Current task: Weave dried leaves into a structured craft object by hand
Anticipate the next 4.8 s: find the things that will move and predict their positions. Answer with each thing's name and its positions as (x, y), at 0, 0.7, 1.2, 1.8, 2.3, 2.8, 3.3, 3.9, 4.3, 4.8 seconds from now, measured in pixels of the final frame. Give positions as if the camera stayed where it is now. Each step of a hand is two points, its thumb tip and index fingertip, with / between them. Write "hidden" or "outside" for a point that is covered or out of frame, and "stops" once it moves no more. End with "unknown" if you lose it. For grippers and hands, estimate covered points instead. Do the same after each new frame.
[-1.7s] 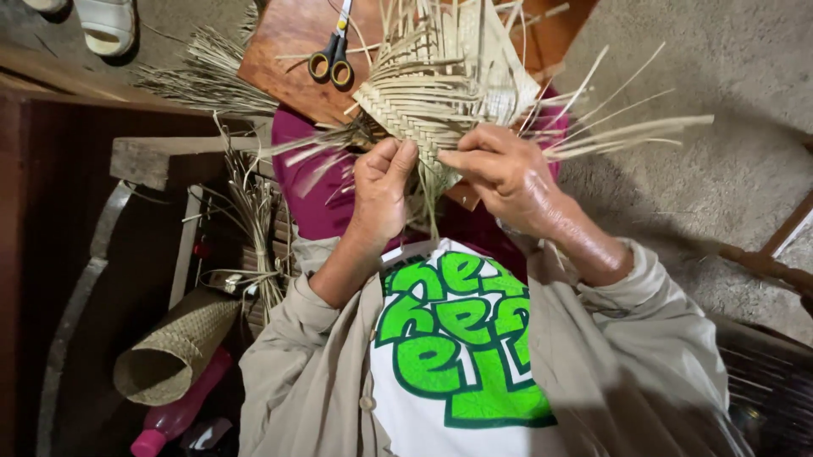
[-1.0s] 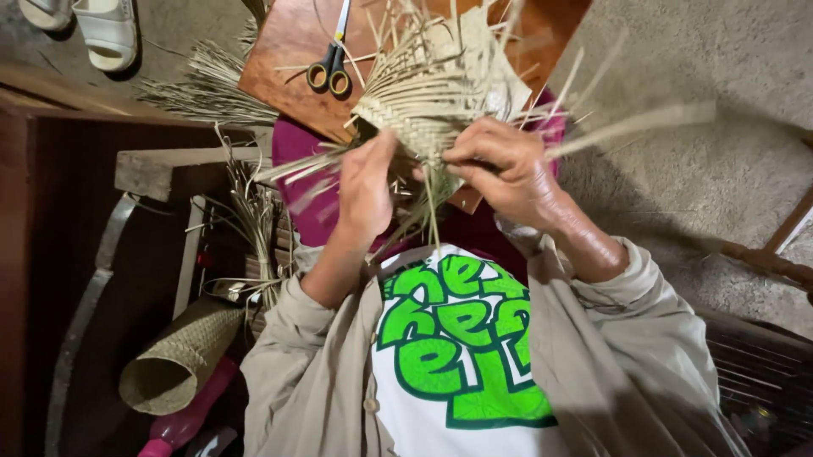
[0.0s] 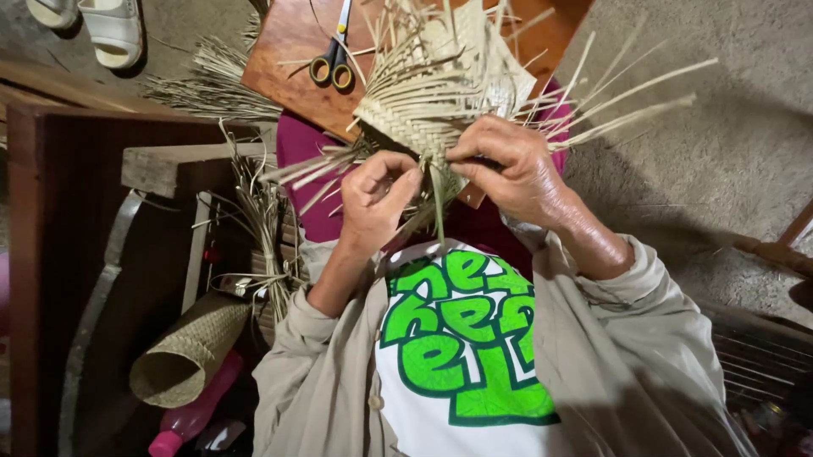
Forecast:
partly woven dried-leaf basket: (442, 96) (442, 101) (440, 96) (424, 86) (424, 81) (436, 87) (430, 93) (428, 89) (433, 90) (445, 102)
left hand: (419, 171)/(418, 171) (419, 163)/(418, 159) (420, 170)/(399, 141) (416, 171)/(414, 175) (409, 147)/(406, 147) (413, 146)/(408, 148) (397, 144)/(405, 163) (390, 140)/(394, 164) (399, 144)/(403, 160) (407, 159)/(407, 173)
right hand: (447, 166)/(449, 160) (447, 167)/(448, 162) (453, 166)/(434, 155) (451, 158)/(418, 138) (482, 167)/(452, 145) (524, 179)/(500, 157) (484, 191)/(461, 177) (456, 160)/(429, 145) (456, 158)/(430, 152) (449, 166)/(440, 162)

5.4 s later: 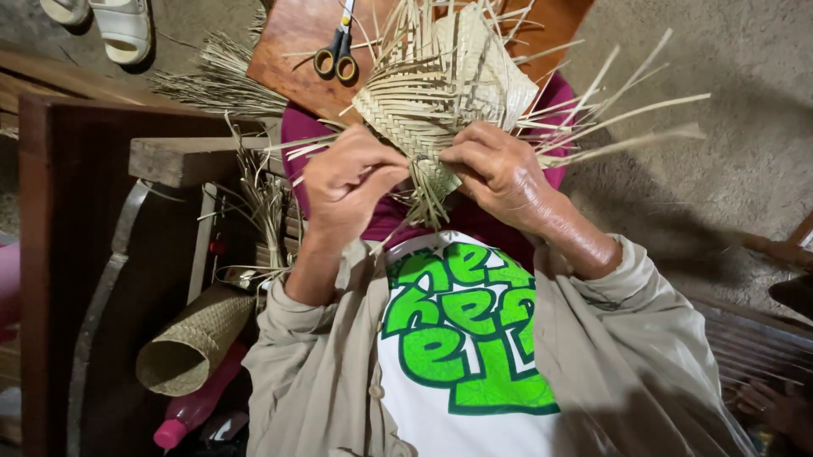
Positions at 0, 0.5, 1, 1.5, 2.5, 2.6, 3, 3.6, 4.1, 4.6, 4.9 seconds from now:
partly woven dried-leaf basket: (445, 102) (448, 99) (445, 100) (445, 96) (421, 89) (424, 88) (433, 84) (438, 90) stops
left hand: (412, 168)/(410, 162) (425, 162)/(415, 156) (420, 166)/(413, 157) (424, 165)/(413, 148) (415, 142)/(406, 144) (420, 146)/(410, 148) (399, 147)/(406, 164) (406, 149)/(415, 166) (422, 147)/(427, 160) (426, 164)/(421, 152) (418, 174)/(422, 173)
right hand: (451, 163)/(443, 159) (452, 162)/(447, 155) (448, 165)/(446, 159) (456, 161)/(437, 152) (511, 164)/(483, 144) (517, 163)/(496, 141) (472, 162)/(450, 143) (457, 167)/(439, 154) (452, 165)/(436, 160) (443, 158)/(444, 154) (441, 162)/(441, 156)

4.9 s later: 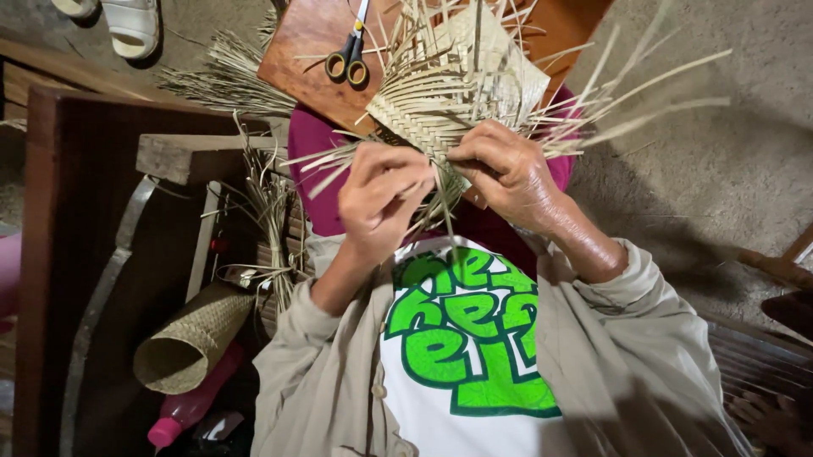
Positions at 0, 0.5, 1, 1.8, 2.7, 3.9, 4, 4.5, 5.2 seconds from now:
partly woven dried-leaf basket: (457, 96) (459, 99) (458, 99) (444, 84) (429, 88) (436, 91) (433, 91) (435, 91) (444, 99)
left hand: (430, 174)/(434, 173) (428, 168)/(425, 163) (429, 164)/(426, 162) (417, 159)/(400, 134) (422, 152)/(415, 160) (399, 143)/(410, 157) (393, 142)/(405, 159) (403, 149)/(409, 170) (425, 151)/(426, 173)
right hand: (451, 163)/(451, 157) (456, 165)/(456, 159) (455, 165)/(455, 160) (472, 169)/(440, 150) (493, 173)/(465, 148) (481, 167)/(458, 147) (470, 169)/(446, 153) (460, 164)/(435, 151) (457, 168)/(438, 160)

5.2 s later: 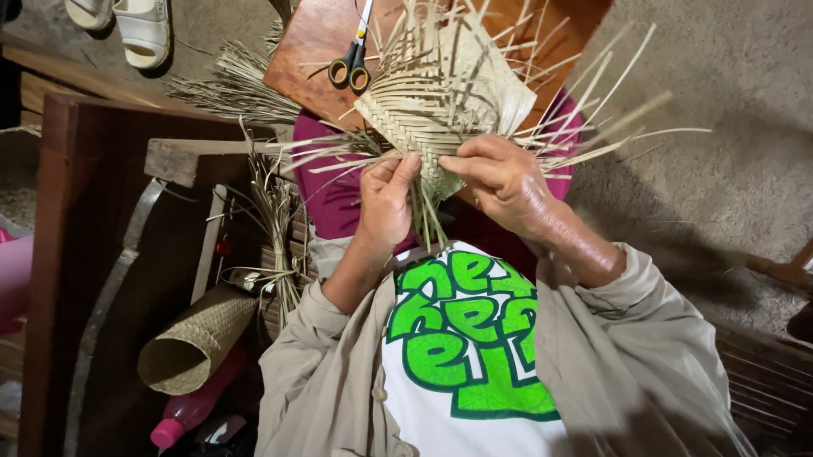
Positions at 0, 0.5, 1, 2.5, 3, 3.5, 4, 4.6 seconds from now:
partly woven dried-leaf basket: (445, 104) (445, 103) (440, 107) (441, 109) (437, 102) (422, 95) (427, 98) (435, 101)
left hand: (426, 155)/(428, 176) (423, 157)/(431, 158) (400, 180)/(399, 174) (420, 166)/(414, 166) (415, 168)/(403, 150) (419, 164)/(414, 168) (420, 158)/(411, 154) (404, 159)/(410, 182)
right hand: (458, 171)/(439, 164) (444, 166)/(443, 163) (444, 170)/(441, 165) (445, 177)/(442, 172) (456, 174)/(431, 162) (454, 174)/(417, 156) (523, 161)/(516, 133) (457, 181)/(439, 166)

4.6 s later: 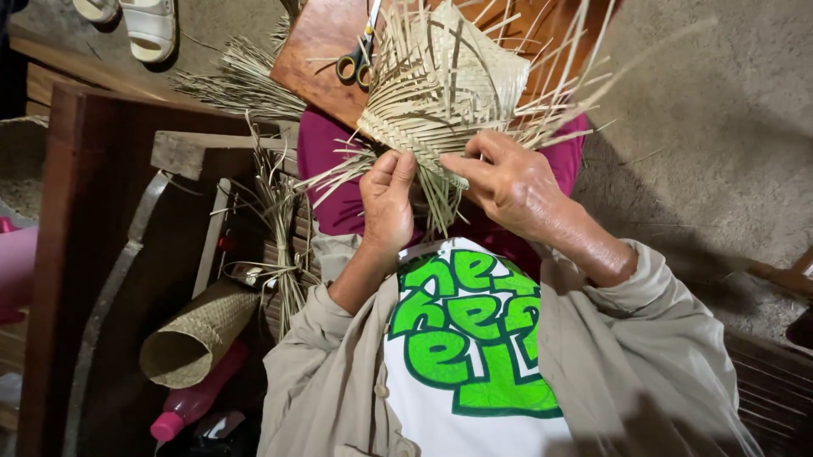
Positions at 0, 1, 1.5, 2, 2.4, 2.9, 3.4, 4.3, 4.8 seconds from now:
partly woven dried-leaf basket: (443, 96) (460, 101) (458, 102) (458, 104) (458, 103) (456, 101) (445, 94) (431, 90) (442, 93)
left hand: (410, 154)/(416, 177) (427, 166)/(413, 157) (428, 195)/(430, 194) (429, 178)/(426, 168) (428, 175)/(424, 169) (428, 167)/(426, 162) (398, 180)/(390, 175) (420, 154)/(420, 153) (418, 159)/(420, 158)
right hand: (463, 178)/(446, 162) (455, 168)/(455, 166) (451, 170)/(451, 166) (455, 171)/(455, 166) (454, 172)/(454, 167) (459, 175)/(442, 163) (472, 175)/(433, 149) (455, 177)/(422, 151) (505, 171)/(477, 147)

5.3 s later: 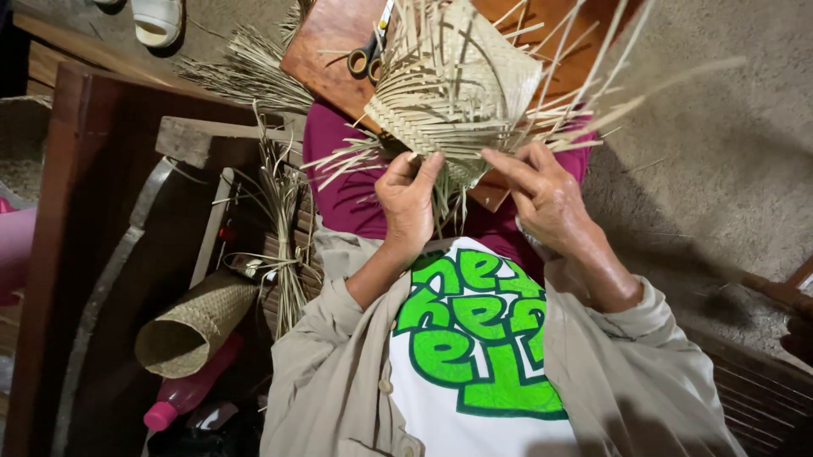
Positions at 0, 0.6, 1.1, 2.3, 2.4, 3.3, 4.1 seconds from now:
left hand: (444, 153)/(439, 160) (446, 163)/(433, 164) (415, 152)/(422, 157) (424, 156)/(428, 178) (428, 155)/(433, 177) (420, 176)/(418, 166) (434, 172)/(428, 165)
right hand: (513, 178)/(486, 151) (548, 197)/(518, 169) (480, 183)/(462, 166) (467, 172)/(452, 167) (467, 171)/(455, 166) (461, 178)/(455, 173) (459, 174)/(457, 170)

